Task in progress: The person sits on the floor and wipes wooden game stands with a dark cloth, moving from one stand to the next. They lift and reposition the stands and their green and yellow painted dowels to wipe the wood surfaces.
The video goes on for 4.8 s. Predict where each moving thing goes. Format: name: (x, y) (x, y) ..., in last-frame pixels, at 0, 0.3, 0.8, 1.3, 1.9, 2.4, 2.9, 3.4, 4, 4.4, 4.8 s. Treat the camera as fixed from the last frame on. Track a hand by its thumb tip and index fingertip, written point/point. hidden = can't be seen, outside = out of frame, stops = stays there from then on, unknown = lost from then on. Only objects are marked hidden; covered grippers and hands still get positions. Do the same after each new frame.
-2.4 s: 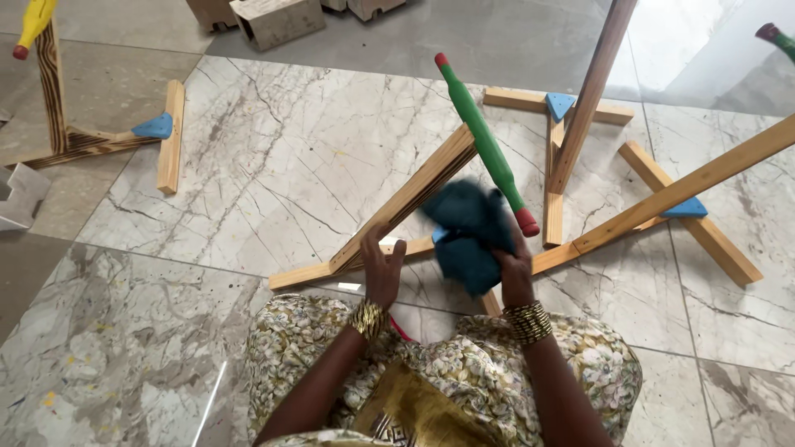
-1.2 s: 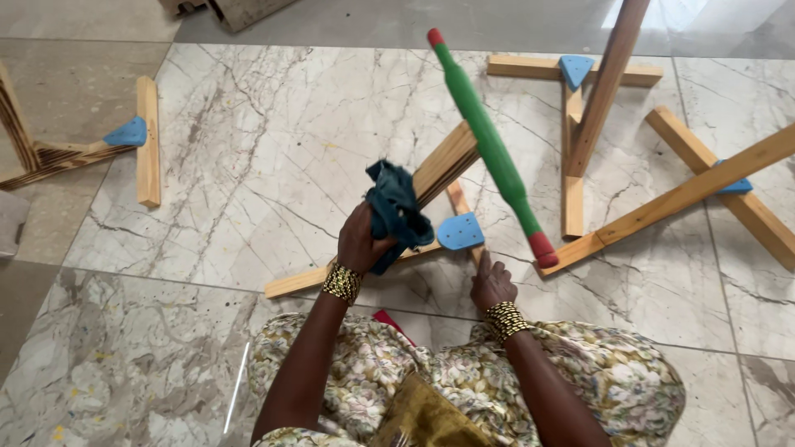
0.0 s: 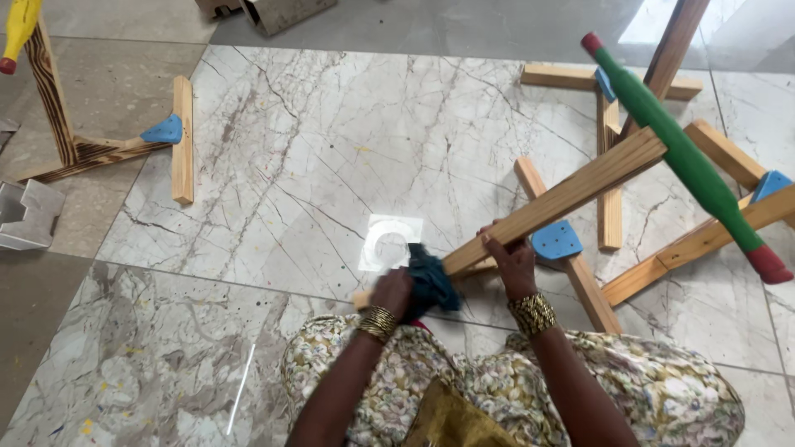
dark teal cloth: (429, 283) (397, 273) (424, 268) (373, 255) (393, 255) (389, 263) (587, 176) (473, 230) (576, 180) (559, 194) (493, 221)
wooden stand with green handle: (547, 209) (547, 202) (549, 197) (541, 198) (548, 195) (529, 196) (553, 192) (548, 187) (545, 198) (551, 194) (548, 189)
left hand: (412, 283)/(411, 270) (374, 270)/(381, 251) (423, 273)/(424, 259) (365, 257)/(365, 230) (381, 254)/(387, 228) (386, 264)/(378, 235) (581, 200)/(564, 151) (479, 244)/(466, 210) (568, 201)/(555, 154) (572, 211)/(545, 170) (503, 236)/(484, 198)
right hand: (486, 238)/(495, 223) (489, 221)/(500, 209) (485, 218)/(496, 210) (483, 212)/(498, 202) (486, 211)/(495, 204) (518, 239)/(518, 223) (623, 210)/(597, 188) (643, 173)/(620, 142) (616, 173)/(603, 152) (627, 174)/(615, 160) (627, 169)/(615, 164)

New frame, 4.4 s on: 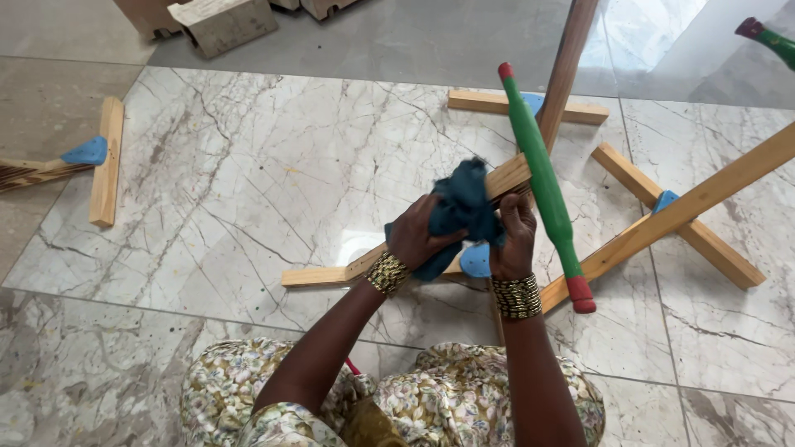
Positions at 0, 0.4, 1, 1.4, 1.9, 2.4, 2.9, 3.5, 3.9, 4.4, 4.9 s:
dark teal cloth: (457, 217) (406, 243) (631, 295) (548, 151) (559, 153) (578, 213) (521, 109) (516, 211) (443, 178) (353, 184) (349, 219)
wooden stand with green handle: (450, 217) (450, 214) (437, 231) (444, 237) (449, 238) (450, 233) (452, 229) (438, 246) (388, 264) (341, 243) (316, 245)
left hand: (468, 233)/(445, 194) (415, 257)/(398, 220) (570, 282)/(598, 275) (541, 160)/(538, 130) (552, 183)/(539, 147) (585, 224)/(556, 190) (534, 101)/(517, 84) (497, 242)/(501, 203) (425, 191)/(423, 164) (326, 211)/(327, 169) (313, 233)/(317, 204)
right hand: (514, 199)/(507, 185) (515, 193)/(507, 188) (532, 218)/(536, 202) (510, 204)/(501, 183) (499, 208)/(497, 185) (521, 207)/(507, 186) (501, 210)/(493, 189) (510, 194)/(500, 174) (455, 181)/(429, 156) (425, 135)/(391, 108) (421, 150)/(390, 124)

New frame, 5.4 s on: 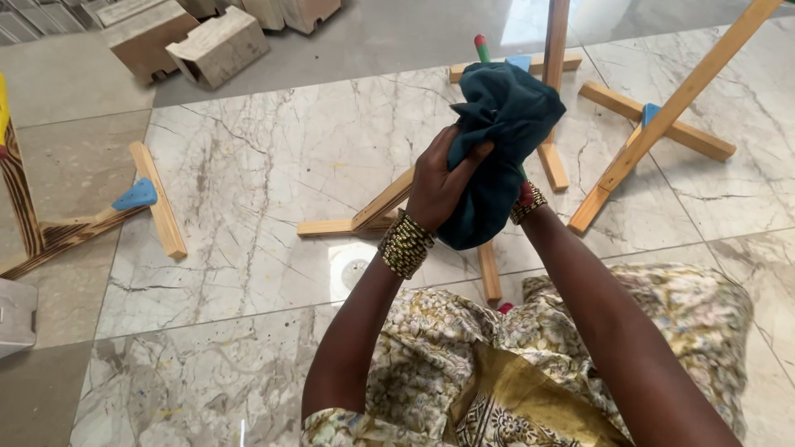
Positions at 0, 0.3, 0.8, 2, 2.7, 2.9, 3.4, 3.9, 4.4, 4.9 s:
dark teal cloth: (499, 143) (487, 138) (511, 124) (532, 99) (476, 180) (443, 172) (458, 132) (483, 246) (472, 188) (481, 273)
wooden stand with green handle: (404, 192) (397, 190) (440, 172) (447, 171) (434, 168) (424, 165) (441, 143) (444, 131) (440, 125) (431, 148)
left hand: (484, 149)/(477, 135) (476, 138)/(469, 126) (510, 128)/(485, 108) (536, 100)/(509, 67) (474, 211)/(468, 179) (467, 213)/(452, 199) (474, 205)/(452, 166) (476, 202)/(448, 164) (465, 203)/(441, 170) (459, 185)/(439, 151)
right hand: (500, 112)/(471, 96) (491, 106)/(461, 90) (487, 101)/(453, 88) (575, 156)/(602, 85) (497, 209)/(503, 167) (459, 181)/(452, 160) (466, 168)/(479, 135) (448, 252)/(437, 237) (459, 201)/(447, 180) (477, 260)/(463, 229)

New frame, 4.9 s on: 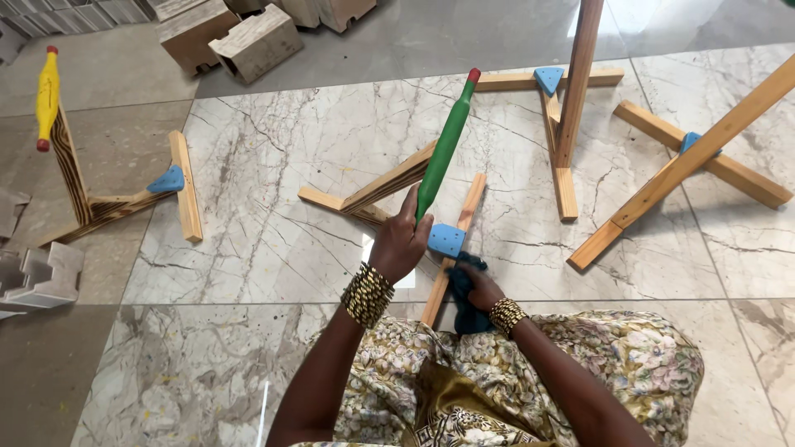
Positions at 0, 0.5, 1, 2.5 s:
dark teal cloth: (467, 296) (447, 147) (465, 123) (425, 305)
left hand: (429, 216)/(415, 178) (421, 225)/(409, 191) (423, 234)/(414, 192) (408, 223)/(416, 203)
right hand: (465, 281)/(456, 248) (459, 161)/(434, 133) (465, 164)/(455, 126) (435, 317)/(432, 291)

